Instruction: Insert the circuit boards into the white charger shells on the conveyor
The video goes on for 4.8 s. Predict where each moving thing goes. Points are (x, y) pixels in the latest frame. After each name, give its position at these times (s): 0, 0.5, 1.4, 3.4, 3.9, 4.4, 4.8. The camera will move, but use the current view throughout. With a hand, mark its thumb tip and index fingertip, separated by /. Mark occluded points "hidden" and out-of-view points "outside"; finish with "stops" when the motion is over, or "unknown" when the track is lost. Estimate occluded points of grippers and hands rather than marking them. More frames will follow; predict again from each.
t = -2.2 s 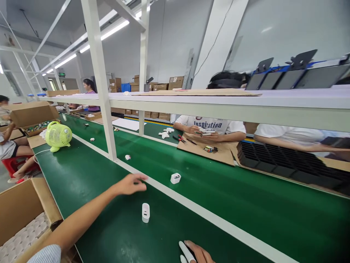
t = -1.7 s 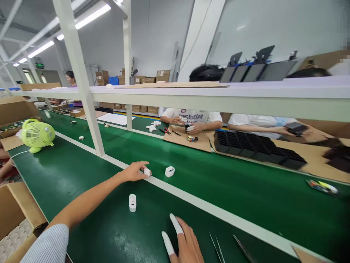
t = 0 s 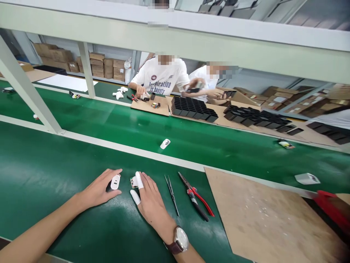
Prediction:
white charger shell: (115, 181) (114, 182) (120, 190) hidden hidden (130, 189) (124, 190)
circuit board with white cap: (134, 182) (133, 184) (126, 193) hidden hidden (134, 192) (124, 191)
metal tweezers: (172, 194) (172, 194) (172, 194) (154, 177) (147, 181) (138, 186) (133, 189)
left hand: (118, 190)/(123, 170) (114, 193)/(118, 168) (120, 195)/(126, 178) unknown
right hand: (134, 190)/(135, 173) (139, 189)/(136, 175) (134, 200)/(127, 190) (151, 187)/(155, 186) unknown

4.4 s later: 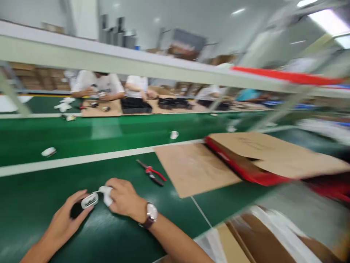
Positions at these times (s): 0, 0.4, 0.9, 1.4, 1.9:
metal tweezers: (98, 192) (95, 198) (92, 198) (108, 178) (121, 178)
left hand: (93, 206)/(92, 190) (85, 212)/(83, 194) (87, 212)/(83, 193) (86, 214)/(86, 199) (86, 212)/(89, 213)
right hand: (103, 197)/(100, 193) (104, 199)/(102, 206) (101, 200)/(98, 204) (116, 178)/(111, 180) (106, 192)/(101, 190)

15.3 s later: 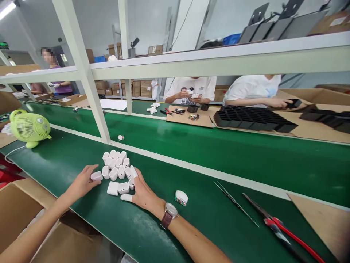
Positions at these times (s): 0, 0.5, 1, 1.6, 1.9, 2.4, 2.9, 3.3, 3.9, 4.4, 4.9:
circuit board with white cap: (181, 197) (181, 197) (181, 197) (181, 197) (181, 197) (181, 197) (185, 201) (193, 205) (194, 192) (189, 203) (187, 201)
circuit board with white cap: (120, 137) (120, 137) (120, 137) (143, 151) (178, 166) (168, 174) stops
circuit board with white cap: hidden (109, 132) (109, 132) (109, 132) (131, 132) (159, 168) (157, 171) stops
white charger shell: (132, 182) (131, 184) (132, 183) (132, 183) (132, 183) (132, 183) (144, 189) (175, 195) (170, 201) (174, 201) (177, 201)
left hand: (98, 178)/(97, 167) (106, 190)/(116, 183) (104, 190)/(106, 185) (123, 147)/(124, 139) (133, 135)/(131, 135) (154, 170)/(156, 161) (143, 194)/(142, 196) (172, 204)/(177, 187) (174, 220)/(175, 188) (178, 212)/(177, 195) (181, 214)/(180, 197)
right hand: (122, 197)/(131, 165) (120, 198)/(127, 161) (134, 154)/(137, 142) (146, 158)/(142, 149) (179, 175)/(172, 163) (177, 182)/(169, 168) (186, 209)/(182, 200) (192, 214)/(188, 192) (197, 202)/(193, 189) (193, 216)/(188, 202) (191, 218)/(186, 206)

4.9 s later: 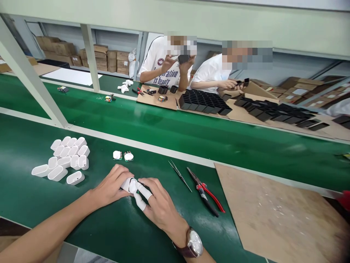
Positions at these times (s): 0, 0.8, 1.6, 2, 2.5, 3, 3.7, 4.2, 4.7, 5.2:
circuit board with white cap: (133, 186) (132, 185) (139, 190) (139, 192) (148, 158) (160, 132) stops
circuit board with white cap: (129, 156) (129, 156) (129, 156) (129, 156) (129, 156) (129, 156) (143, 174) (142, 175) (145, 177) (141, 186)
white charger shell: (127, 185) (131, 185) (139, 191) (139, 193) (149, 159) (135, 130) stops
white charger shell: (75, 178) (75, 178) (75, 178) (75, 178) (75, 178) (75, 178) (111, 183) (131, 179) (127, 180) (129, 184)
left hand: (133, 192)/(135, 178) (132, 191)/(131, 179) (132, 189)/(134, 192) (131, 190)/(134, 190) (129, 155)/(129, 156) (109, 142)/(105, 139) (113, 186)/(111, 190) (132, 196)/(134, 170) (132, 191)/(134, 167) (137, 195)/(135, 179)
right hand: (140, 195)/(135, 187) (136, 192)/(129, 183) (143, 190)/(132, 184) (153, 180)/(143, 172) (151, 182)/(142, 172) (135, 170)/(137, 159) (153, 183)/(142, 174) (151, 183)/(141, 171) (149, 181)/(148, 169) (146, 193)/(144, 181)

